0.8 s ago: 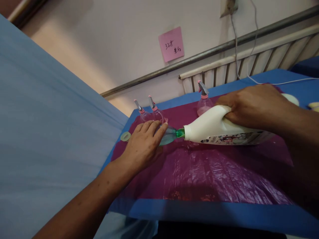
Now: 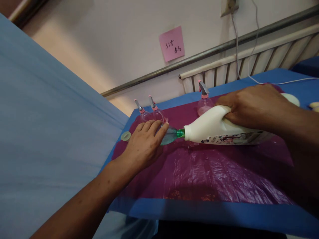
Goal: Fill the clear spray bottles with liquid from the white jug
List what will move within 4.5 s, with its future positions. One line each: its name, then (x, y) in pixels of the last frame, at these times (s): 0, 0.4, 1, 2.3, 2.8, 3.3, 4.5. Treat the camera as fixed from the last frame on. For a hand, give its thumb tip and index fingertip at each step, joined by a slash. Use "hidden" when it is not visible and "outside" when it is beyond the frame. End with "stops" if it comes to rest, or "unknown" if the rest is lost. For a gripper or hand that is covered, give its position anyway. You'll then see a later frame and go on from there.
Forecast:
left hand: (158, 143)/(167, 125) (159, 143)/(168, 125) (157, 142)/(169, 125) (158, 142)/(169, 125) (158, 141)/(169, 125) (157, 140)/(170, 125) (157, 135)/(171, 124)

